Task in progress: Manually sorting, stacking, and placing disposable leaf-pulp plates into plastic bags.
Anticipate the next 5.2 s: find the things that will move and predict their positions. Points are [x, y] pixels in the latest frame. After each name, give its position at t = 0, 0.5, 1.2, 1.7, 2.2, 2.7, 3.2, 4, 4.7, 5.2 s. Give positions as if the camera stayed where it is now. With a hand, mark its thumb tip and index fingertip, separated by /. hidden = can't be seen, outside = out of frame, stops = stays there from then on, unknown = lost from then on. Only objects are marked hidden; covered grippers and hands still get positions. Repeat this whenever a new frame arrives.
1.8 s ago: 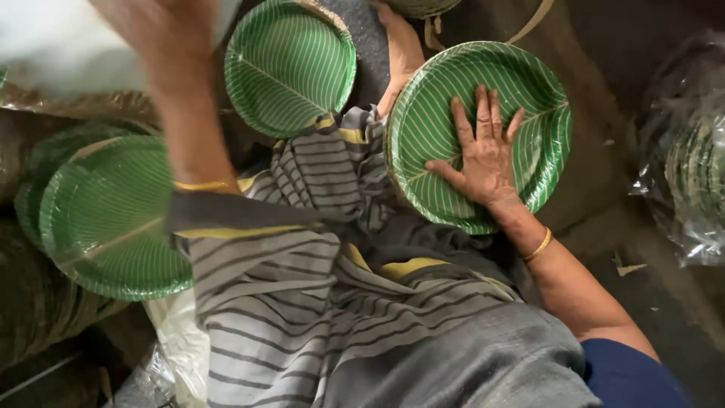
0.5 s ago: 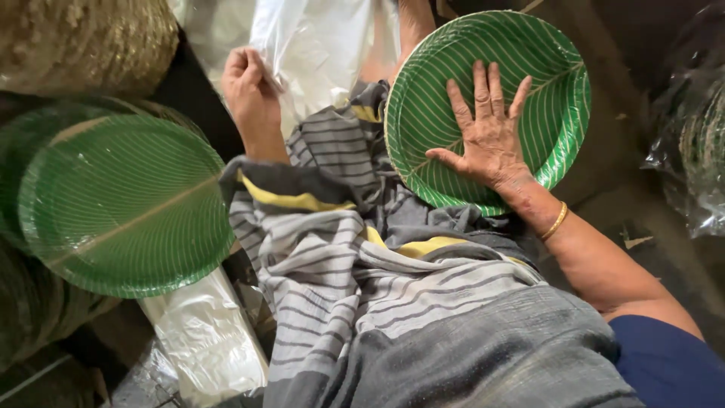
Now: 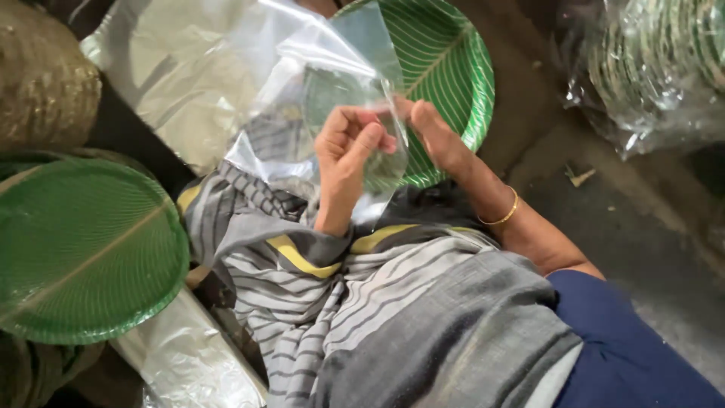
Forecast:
clear plastic bag: [317, 102] [326, 106] [327, 107] [335, 106] [334, 105] [326, 108] [334, 108] [327, 120] [374, 83] [347, 82]
clear plastic bag: hidden hidden hidden hidden hidden hidden hidden hidden [79, 71] [146, 75]
left hand: [369, 125]/[370, 122] [414, 153]/[405, 147] [418, 166]/[412, 159] [411, 162]/[405, 157] [420, 180]/[416, 178] [418, 180]/[416, 174] [417, 202]/[421, 191] [263, 139]/[262, 134] [143, 116]/[120, 104] [392, 128]/[371, 84]
right hand: [415, 113]/[369, 102] [409, 107]/[408, 109] [403, 109]/[405, 111] [416, 101]/[412, 109] [402, 114]/[402, 115] [390, 125]/[392, 119] [386, 122]/[385, 119] [401, 101]/[409, 105] [472, 71]/[476, 76] [414, 103]/[425, 115]

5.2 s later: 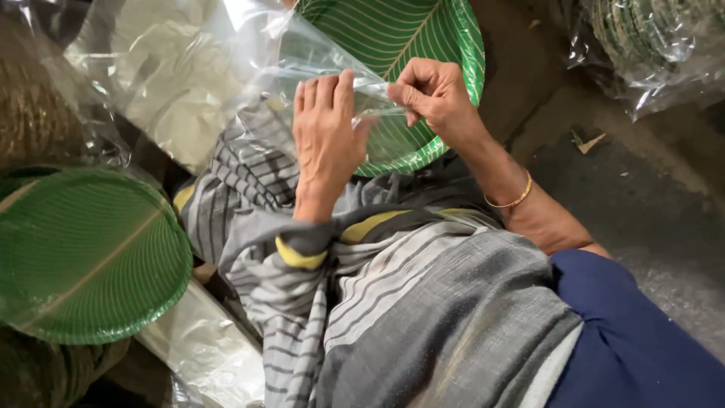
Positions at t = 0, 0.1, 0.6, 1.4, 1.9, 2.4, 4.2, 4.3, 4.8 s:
clear plastic bag: [317, 74] [318, 72] [371, 73] [356, 54] [341, 70] [311, 95] outside outside outside
left hand: [370, 117]/[342, 74] [330, 104]/[335, 81] [375, 12]/outside [410, 121]/[386, 107] [384, 114]/[380, 115] [209, 83]/[205, 88] [223, 19]/[216, 13] [234, 17]/[225, 10] [270, 87]/[268, 75]
right hand: [390, 89]/[404, 101] [393, 93]/[410, 103] [398, 98]/[390, 104] [400, 95]/[395, 101] [396, 103]/[396, 111] [416, 88]/[420, 77] outside outside outside

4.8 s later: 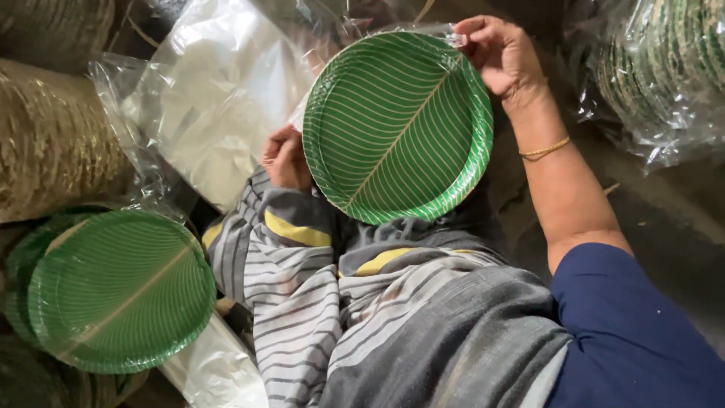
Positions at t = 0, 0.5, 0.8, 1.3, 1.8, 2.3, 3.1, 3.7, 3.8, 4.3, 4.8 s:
stack of green leaf-pattern plates: [398, 127] [411, 134] [415, 141] [442, 127] [472, 41] [453, 106] [424, 138] [436, 124] [446, 109] outside hidden
clear plastic bag: [357, 34] [363, 38] [367, 57] [435, 103] [463, 51] [449, 109] [425, 121] [443, 106] [452, 91] outside hidden
left hand: [296, 137]/[294, 128] [318, 129]/[320, 131] [321, 140]/[316, 143] [385, 210]/[377, 214] [335, 17]/[342, 22] [358, 203]/[355, 199] [366, 181]/[343, 164] [393, 227]/[387, 221] [392, 223]/[387, 219] [357, 182]/[350, 185] [310, 8]/outside
right hand: [466, 50]/[456, 33] [452, 55]/[416, 26] [470, 58]/[450, 35] [546, 107]/[551, 105] [642, 47]/[646, 53] [551, 132]/[559, 114] [500, 148]/[495, 124] [514, 156]/[508, 142] [538, 140]/[522, 134] outside [393, 197]/[399, 183]

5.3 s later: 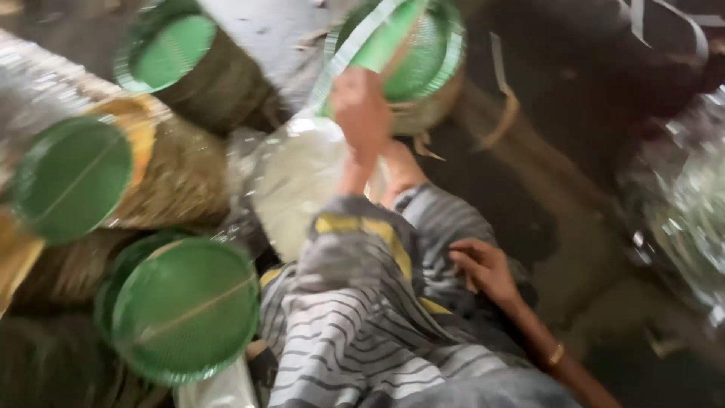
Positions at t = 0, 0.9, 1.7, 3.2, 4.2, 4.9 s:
green leaf-pattern plate: [185, 308] [185, 308] [162, 349] [371, 250] [353, 237] [356, 235]
small stack of green plates: [379, 45] [414, 222] [420, 218] [352, 269] [340, 244] [346, 240]
left hand: [373, 82]/[374, 83] [384, 311]/[375, 303] [176, 399]/[169, 396] [309, 305]/[298, 293] [315, 304]/[306, 293] [295, 255]/[289, 248]
right hand: [459, 256]/[454, 248] [478, 207]/[459, 175] [477, 237]/[459, 200] [395, 253]/[384, 207] [396, 238]/[389, 226] [407, 244]/[398, 232]

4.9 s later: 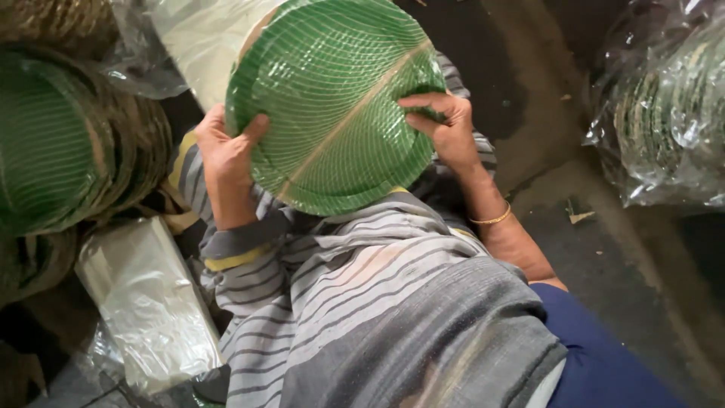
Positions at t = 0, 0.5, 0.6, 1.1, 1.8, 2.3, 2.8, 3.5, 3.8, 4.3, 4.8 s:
green leaf-pattern plate: [338, 104] [341, 113] [338, 113] [341, 99] [340, 104] [358, 97] [362, 100] [366, 99] [361, 102] [360, 97] hidden
small stack of green plates: [335, 104] [340, 112] [336, 112] [340, 101] [339, 106] [357, 99] [361, 102] [365, 101] [360, 105] [358, 101] [404, 163]
few green leaf-pattern plates: hidden hidden hidden outside outside outside outside outside outside outside [414, 12]
left hand: [264, 114]/[255, 103] [262, 87]/[260, 83] [262, 70]/[259, 71] [279, 50]/[287, 52] outside outside outside outside outside outside [413, 124]/[452, 80]
right hand: [410, 120]/[404, 103] [411, 122]/[405, 102] [408, 124]/[402, 105] [404, 128]/[400, 105] [407, 128]/[400, 108] [409, 128]/[404, 101] [412, 132]/[412, 108] [415, 131]/[411, 110] [412, 134]/[408, 115] [418, 124]/[413, 111] [446, 121]/[416, 117]

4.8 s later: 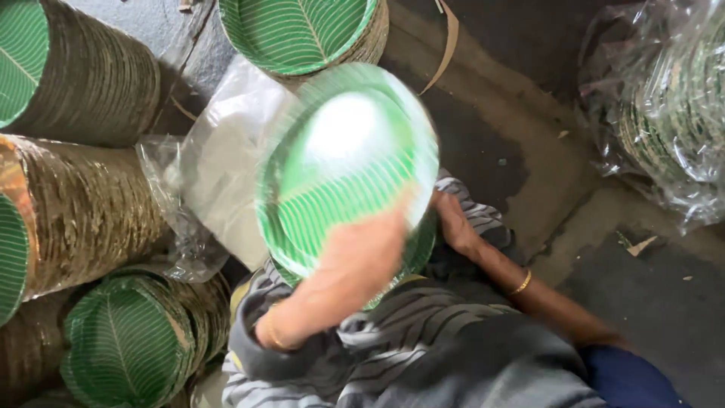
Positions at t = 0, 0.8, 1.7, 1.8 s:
small stack of green plates: [408, 249] [376, 221] [360, 219] [334, 233]
few green leaf-pattern plates: [347, 172] [373, 193] hidden hidden
few green leaf-pattern plates: [298, 20] [310, 24] [315, 280] [276, 312]
left hand: [386, 242]/[405, 192] [308, 51]/[303, 47] [384, 273]/[387, 266] [357, 277]/[354, 278]
right hand: [428, 202]/[404, 204] [456, 196]/[427, 189] [403, 185]/[388, 187] [357, 221]/[360, 201]

